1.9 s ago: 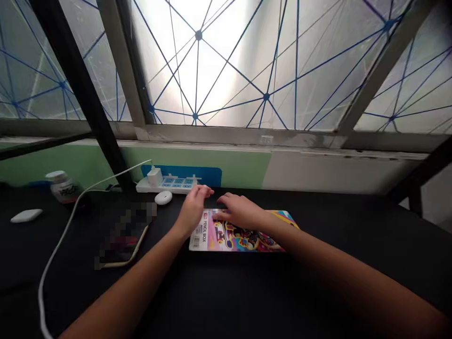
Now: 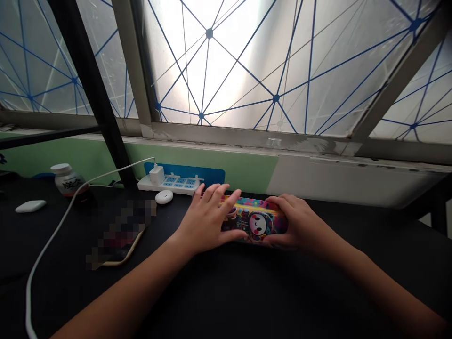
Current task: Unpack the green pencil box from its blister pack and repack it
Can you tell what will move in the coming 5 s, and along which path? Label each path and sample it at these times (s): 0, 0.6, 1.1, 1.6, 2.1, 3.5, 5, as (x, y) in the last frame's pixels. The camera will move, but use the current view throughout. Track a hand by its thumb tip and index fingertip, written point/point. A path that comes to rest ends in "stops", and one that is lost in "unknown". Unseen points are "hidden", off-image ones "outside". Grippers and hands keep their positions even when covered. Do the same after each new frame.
green pencil box with cartoon lid: (246, 224) hidden hidden (222, 221) (221, 217) (230, 215) (231, 217)
printed cardboard backing card: (247, 202) (239, 223) (259, 226) (285, 231) (284, 225) (247, 264) (241, 248)
clear plastic blister tray: (246, 223) (214, 217) (190, 212) (217, 221) (218, 218) (231, 216) (234, 198)
left hand: (243, 231)/(238, 193) (241, 248)/(236, 218) (241, 248)/(230, 205) (232, 229)/(226, 203) (241, 231)/(235, 208) (234, 223)/(237, 214) (219, 218)/(215, 195)
right hand: (264, 235)/(266, 202) (245, 250)/(238, 223) (271, 249)/(260, 231) (256, 251)/(247, 226) (251, 236)/(236, 221) (213, 283)/(203, 272) (257, 226)/(258, 213)

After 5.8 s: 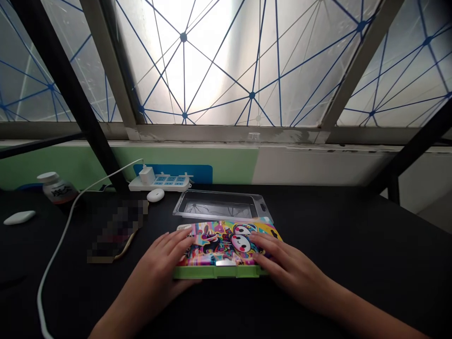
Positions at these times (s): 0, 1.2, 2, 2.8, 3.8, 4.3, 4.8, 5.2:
green pencil box with cartoon lid: (222, 252) (234, 244) (225, 246) (220, 245) (226, 193) (220, 203) (216, 203) (209, 202)
printed cardboard backing card: (227, 230) (227, 230) (227, 230) (227, 230) (227, 230) (227, 230) (228, 242) (243, 268)
clear plastic blister tray: (222, 205) (222, 205) (222, 205) (222, 205) (222, 205) (222, 205) (215, 201) (210, 201)
left hand: (191, 273)/(198, 239) (194, 254)/(191, 235) (195, 271)/(186, 219) (171, 250)/(175, 227) (199, 200)/(190, 180) (208, 210)/(196, 196) (215, 200)/(206, 191) (209, 201)/(206, 192)
right hand: (269, 265)/(252, 258) (271, 258)/(262, 229) (214, 238)/(222, 231) (271, 301)/(248, 252) (255, 211)/(254, 192) (245, 210)/(239, 198) (230, 262)/(222, 227) (233, 236)/(243, 238)

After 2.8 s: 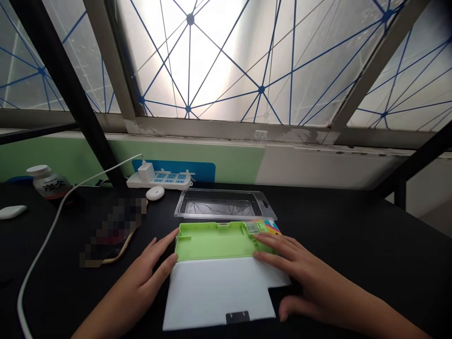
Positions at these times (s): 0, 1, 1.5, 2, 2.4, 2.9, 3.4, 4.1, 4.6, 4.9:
green pencil box with cartoon lid: (225, 250) (233, 195) (224, 204) (219, 203) (212, 202) (206, 211) (209, 216) (207, 216) (214, 222) (226, 230)
printed cardboard backing card: (267, 228) (267, 228) (267, 228) (233, 248) (249, 277) (285, 225) (281, 225) (303, 222) (287, 230) (288, 237)
clear plastic blister tray: (225, 204) (225, 204) (225, 204) (221, 204) (216, 204) (210, 208) (212, 211) (216, 212) (218, 217) (232, 219)
left hand: (171, 255)/(175, 229) (204, 202)/(193, 179) (211, 211)/(198, 196) (218, 201)/(209, 190) (212, 202)/(209, 191) (211, 206)/(208, 198) (206, 212)/(208, 199) (206, 213)/(209, 201) (218, 219)/(219, 207) (226, 215)/(230, 214)
right hand: (280, 315)/(255, 259) (263, 216)/(261, 194) (250, 212)/(244, 200) (235, 269)/(225, 230) (238, 240)/(248, 243) (270, 206)/(281, 215) (262, 208)/(262, 208) (276, 203)/(279, 204) (263, 205)/(267, 212) (258, 211)/(263, 218)

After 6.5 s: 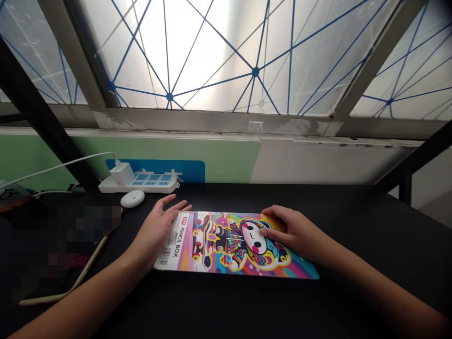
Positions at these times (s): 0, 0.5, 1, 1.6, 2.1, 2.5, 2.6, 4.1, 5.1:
green pencil box with cartoon lid: hidden (233, 203) (223, 226) (230, 227) (228, 229) (228, 234) (228, 228) hidden (213, 222)
printed cardboard backing card: (234, 244) (232, 225) (227, 252) (229, 249) (228, 202) (228, 209) (229, 215) (266, 223) (302, 227)
clear plastic blister tray: hidden (233, 201) (223, 227) (231, 227) (228, 228) (228, 232) (228, 228) (168, 213) (214, 223)
left hand: (183, 208)/(177, 195) (176, 196)/(177, 207) (205, 236)/(203, 204) (196, 242)/(209, 209) (209, 245)/(212, 209) (213, 242)/(207, 221) (207, 236)/(207, 221) (217, 252)/(211, 208) (205, 236)/(200, 211)
right hand: (259, 230)/(262, 222) (277, 221)/(288, 220) (272, 250)/(258, 233) (262, 252)/(257, 203) (256, 248)/(264, 206) (260, 236)/(265, 212) (261, 236)/(261, 213) (240, 270)/(232, 215) (268, 237)/(246, 215)

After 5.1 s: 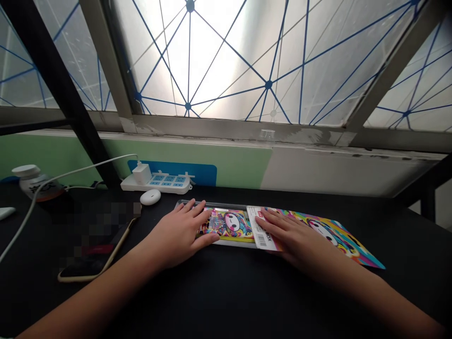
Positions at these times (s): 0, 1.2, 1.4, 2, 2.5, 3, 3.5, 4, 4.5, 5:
green pencil box with cartoon lid: (225, 224) (226, 217) (227, 215) (227, 216) (228, 218) (229, 219) (237, 220) (235, 279) (246, 283) (245, 271)
printed cardboard backing card: (312, 235) (233, 263) stops
clear plastic blister tray: (226, 225) (230, 218) (228, 216) (229, 218) (229, 197) (231, 198) (232, 205) (233, 214) stops
left hand: (218, 236)/(212, 213) (212, 225)/(214, 208) (213, 226)/(214, 208) (214, 224)/(212, 202) (208, 219)/(203, 195) (208, 229)/(208, 192) (208, 230)/(211, 217) (191, 311)/(195, 253) (186, 307)/(182, 232) (180, 271)/(187, 248)
right hand: (277, 243)/(256, 220) (209, 250)/(213, 254) (245, 225)/(250, 220) (249, 229)/(247, 207) (254, 228)/(255, 211) (256, 231)/(261, 220) (278, 227)/(269, 210) (285, 328)/(274, 282) (298, 242)/(294, 257) (296, 306)/(282, 264)

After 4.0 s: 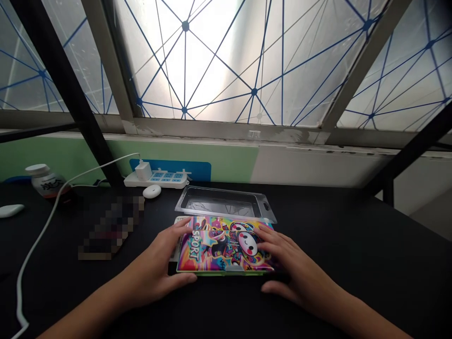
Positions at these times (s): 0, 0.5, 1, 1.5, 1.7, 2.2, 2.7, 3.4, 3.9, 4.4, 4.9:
green pencil box with cartoon lid: (226, 249) (234, 251) (234, 242) (234, 240) (231, 238) (223, 237) (225, 235) (228, 241) (231, 240) (233, 230) (226, 197)
left hand: (192, 272)/(194, 230) (187, 272)/(183, 215) (182, 243)/(187, 229) (190, 248)/(188, 219) (190, 263)/(186, 215) (189, 256)/(186, 208) (189, 253)/(185, 208) (178, 239)/(188, 219) (180, 233)/(186, 215) (195, 248)/(189, 207) (207, 204)/(197, 188)
right hand: (263, 281)/(256, 249) (275, 218)/(272, 232) (272, 265)/(263, 237) (269, 234)/(271, 222) (259, 233)/(253, 225) (224, 225)/(228, 224) (225, 223)/(226, 222) (266, 299)/(254, 274) (274, 258)/(264, 224) (272, 247)/(268, 211) (252, 206)/(250, 188)

